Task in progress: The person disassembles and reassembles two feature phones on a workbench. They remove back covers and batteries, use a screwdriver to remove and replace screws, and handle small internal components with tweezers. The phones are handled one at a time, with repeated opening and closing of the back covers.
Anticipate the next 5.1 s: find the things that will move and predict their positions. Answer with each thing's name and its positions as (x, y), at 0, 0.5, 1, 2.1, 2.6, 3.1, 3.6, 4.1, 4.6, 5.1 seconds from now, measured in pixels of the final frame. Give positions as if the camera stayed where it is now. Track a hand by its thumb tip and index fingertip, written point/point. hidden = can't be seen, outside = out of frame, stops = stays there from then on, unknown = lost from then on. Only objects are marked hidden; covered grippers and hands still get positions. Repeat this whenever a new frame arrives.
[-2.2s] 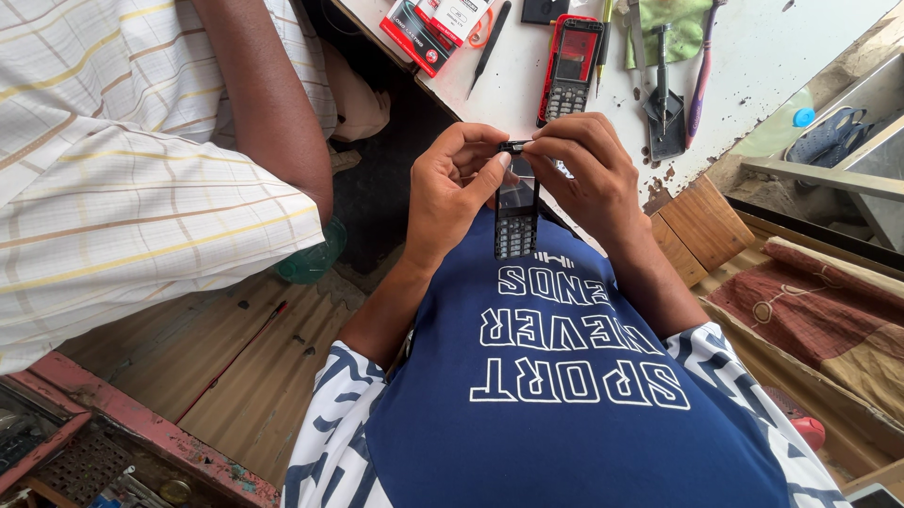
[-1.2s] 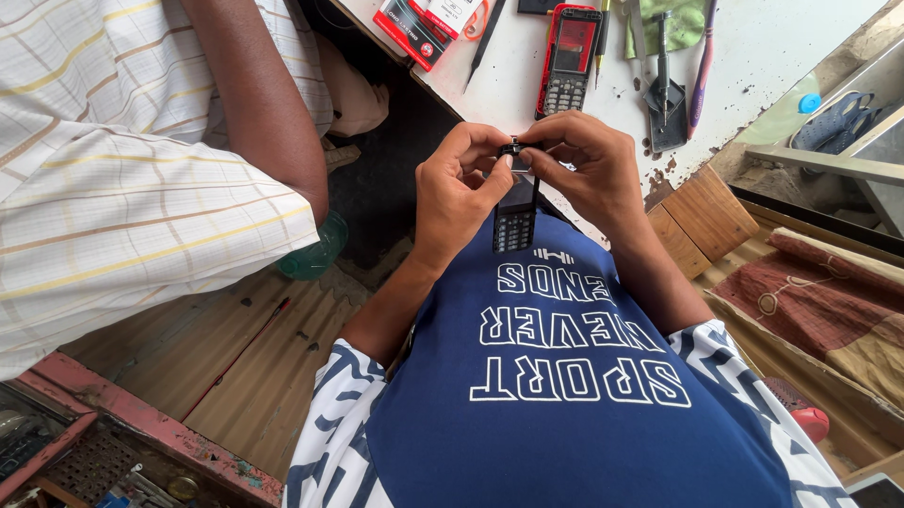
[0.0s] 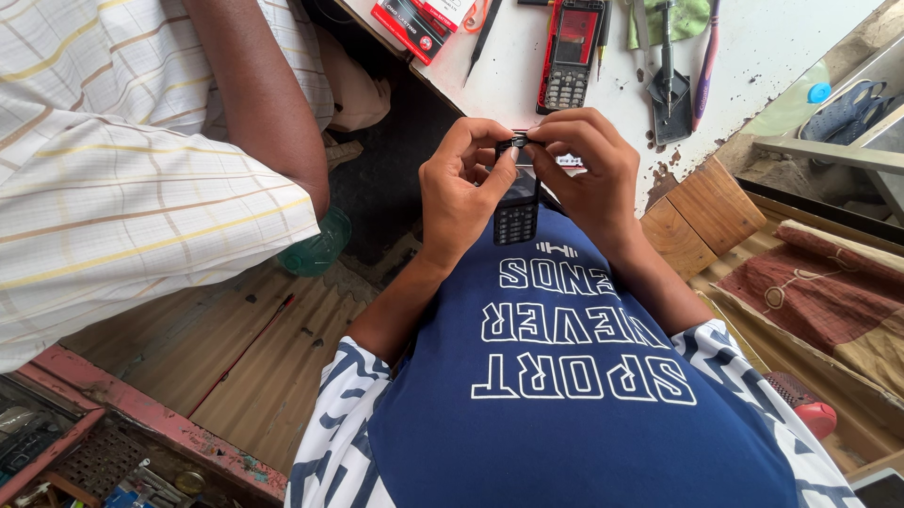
left hand: (514, 150)/(510, 135) (513, 165)/(508, 149) (512, 166)/(511, 151) (521, 173)/(518, 158) (524, 167)/(519, 159) (523, 167)/(514, 157) (522, 167)/(526, 156) (521, 163)/(527, 146) (522, 158)/(528, 139) (528, 161)/(528, 132)
right hand: (530, 153)/(535, 136) (531, 161)/(531, 151) (528, 175)/(535, 164) (537, 170)/(545, 156) (533, 173)/(544, 162) (536, 175)/(543, 159) (533, 173)/(541, 163) (537, 169)/(545, 155) (537, 166)/(546, 152) (541, 157)/(544, 139)

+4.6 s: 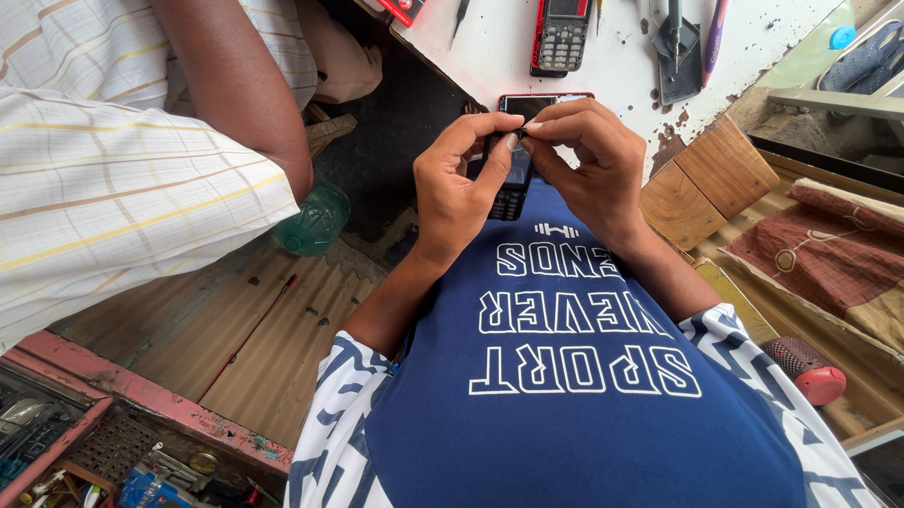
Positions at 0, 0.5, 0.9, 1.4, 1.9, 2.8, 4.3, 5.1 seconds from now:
black phone front cover with keypad: (514, 175) (513, 173) (518, 170) (532, 133) (661, 69) (869, 228) (739, 73) (555, 124)
red feature phone body: (544, 107) (544, 107) (544, 107) (544, 107) (541, 100) (643, 234) (594, 121) (525, 131)
left hand: (512, 138)/(517, 116) (518, 141)/(516, 109) (521, 135)/(522, 108) (515, 117)/(491, 68) (512, 142)/(514, 83) (565, 289)/(525, 227) (494, 168)/(467, 61) (529, 159)/(510, 61)
right hand: (528, 145)/(537, 129) (532, 135)/(535, 115) (532, 128)/(532, 116) (544, 161)/(537, 133) (699, 82)/(668, 45) outside/(848, 206) (744, 142)/(736, 42) (555, 184)/(555, 119)

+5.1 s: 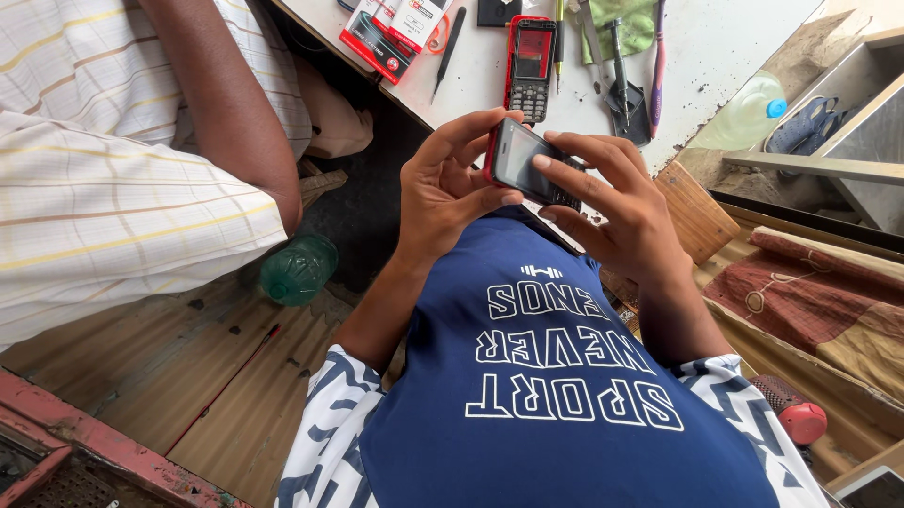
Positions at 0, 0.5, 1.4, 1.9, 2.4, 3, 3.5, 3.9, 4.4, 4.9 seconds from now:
black phone front cover with keypad: (537, 167) (537, 151) (544, 136) (552, 152) (567, 154) (560, 154) (531, 150) (545, 156) (564, 157) (548, 143)
red feature phone body: (511, 167) (521, 156) (528, 141) (540, 148) (550, 152) (549, 153) (527, 162) (540, 172) (561, 173) (545, 163)
left hand: (515, 196)/(497, 115) (548, 159)/(526, 87) (556, 171)/(534, 83) (559, 198)/(543, 103) (567, 201)/(558, 109) (567, 195)/(553, 107) (528, 164)/(523, 107) (535, 186)/(534, 154) (523, 174)/(527, 126) (530, 170)/(533, 138)
right hand: (539, 219)/(537, 162) (529, 204)/(536, 142) (528, 195)/(538, 133) (540, 208)/(554, 149) (545, 208)/(559, 149) (544, 205)/(559, 149) (520, 204)/(542, 158) (540, 195)/(570, 155) (610, 163)/(634, 149) (548, 172)/(572, 145)

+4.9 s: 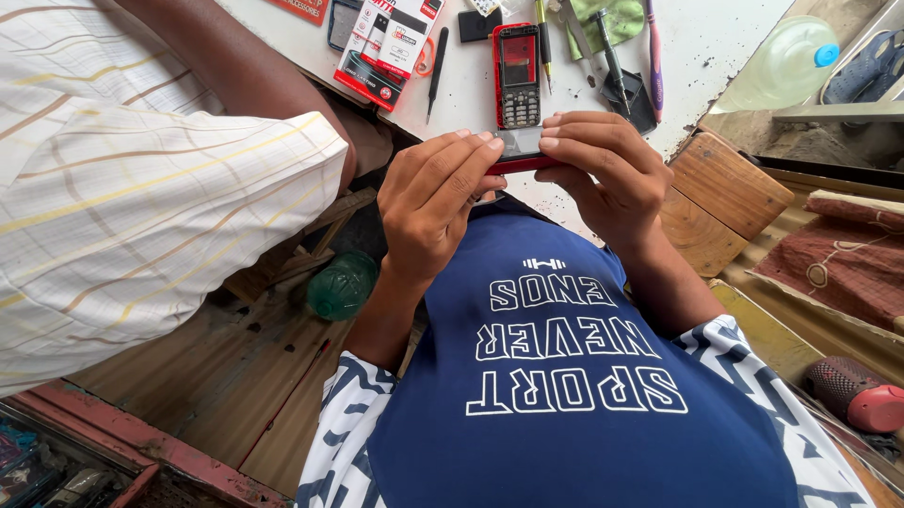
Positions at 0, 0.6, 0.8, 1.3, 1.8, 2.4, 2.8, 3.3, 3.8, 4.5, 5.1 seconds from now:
black phone front cover with keypad: (520, 144) (512, 147) (514, 149) (540, 135) (521, 177) (505, 214) (512, 233) (503, 255) (501, 230) (532, 162) hidden
red feature phone body: (520, 164) (515, 169) (515, 168) (540, 142) (519, 164) (506, 204) (509, 225) (497, 245) (498, 216) (535, 175) (478, 174)
left hand: (507, 172)/(500, 142) (503, 179)/(493, 150) (511, 176)/(501, 148) (479, 129)/(504, 108) (497, 181)/(498, 152) (490, 217)/(489, 197) (479, 246)/(476, 219) (486, 259)/(484, 237) (456, 231)/(465, 212) (470, 162)/(498, 165) (494, 186)/(481, 152)
right hand: (528, 171)/(545, 141) (523, 186)/(538, 147) (517, 173)/(528, 145) (541, 156)/(532, 160) (566, 158)/(550, 145) (551, 207)/(524, 188) (557, 214)/(538, 203) (522, 247)/(515, 228) (548, 230)/(529, 194) (577, 169)/(568, 131) (593, 119)/(590, 104)

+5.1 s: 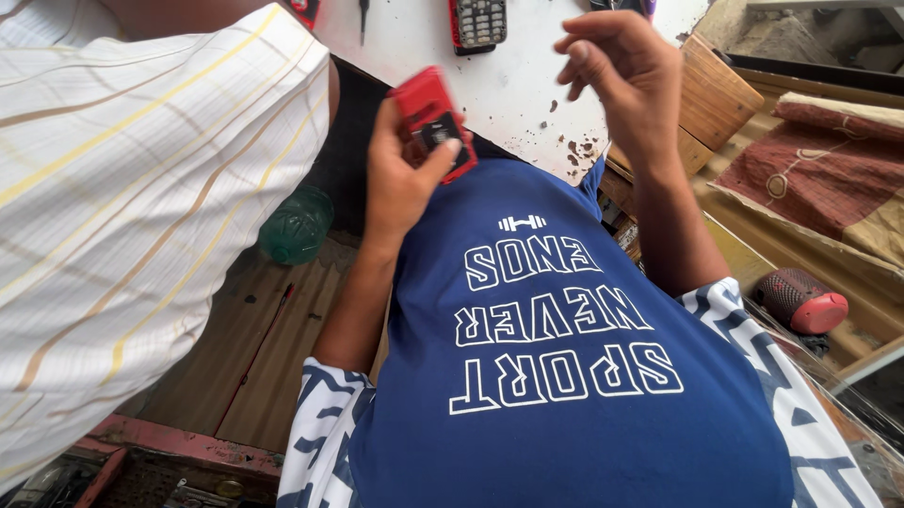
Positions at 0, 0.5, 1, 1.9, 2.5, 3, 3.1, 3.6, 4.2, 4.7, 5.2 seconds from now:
red feature phone body: (434, 124) (412, 142) (435, 164) (484, 178) stops
black precision screwdriver: outside outside outside outside outside hidden hidden hidden (532, 149) (527, 151) (516, 160)
left hand: (454, 138)/(435, 95) (419, 131)/(373, 77) (425, 139)/(419, 106) (458, 127)/(494, 99) (465, 126)/(505, 110) (454, 123)/(500, 111) (452, 124)/(498, 114) (453, 126)/(500, 117) (448, 121)/(496, 111) stops
right hand: (573, 47)/(568, 25) (549, 144)/(547, 134) (530, 160)/(527, 149) (477, 134)/(482, 124) (489, 123)/(487, 118) (553, 43)/(554, 44) outside outside (521, 143)/(595, 149) (514, 143)/(584, 153) (498, 157)/(566, 165)

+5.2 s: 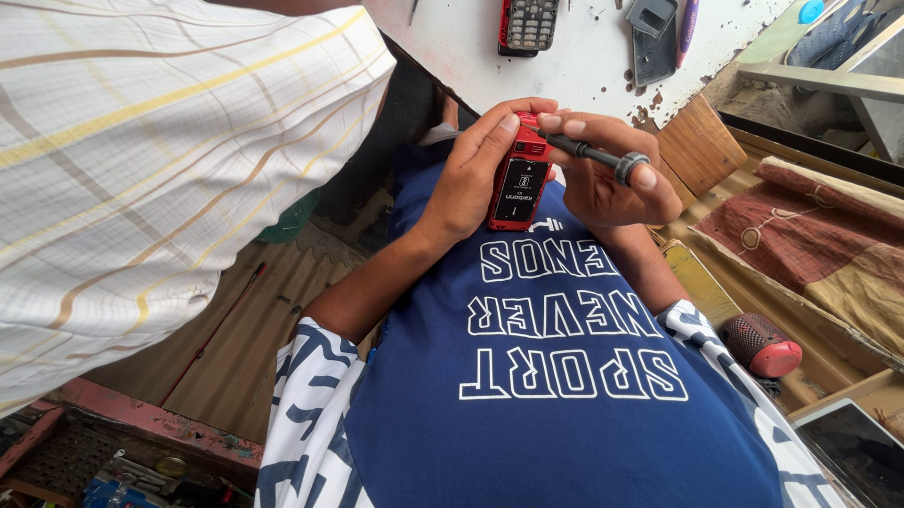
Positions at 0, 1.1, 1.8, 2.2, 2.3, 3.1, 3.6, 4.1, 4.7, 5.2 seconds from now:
red feature phone body: (524, 172) (522, 178) (521, 181) (522, 183) (520, 185) (496, 185) (507, 191) stops
black precision screwdriver: (588, 151) (584, 154) (592, 146) (588, 166) (588, 150) (675, 78) (650, 60) (554, 135) (647, 124) (609, 152)
left hand: (508, 116)/(552, 107) (508, 139)/(545, 111) (505, 142)/(537, 114) (502, 141)/(535, 120) (503, 144)/(536, 118) (501, 139)/(513, 122) (513, 150)/(527, 129) stops
right hand: (557, 151)/(636, 162) (582, 173)/(650, 163) (545, 164)/(621, 159) (534, 174)/(597, 167) (534, 165)/(602, 162) (660, 76)/(668, 66) (633, 71)/(645, 66) (535, 134)/(533, 127) (625, 141)/(731, 101) (587, 154)/(677, 162)

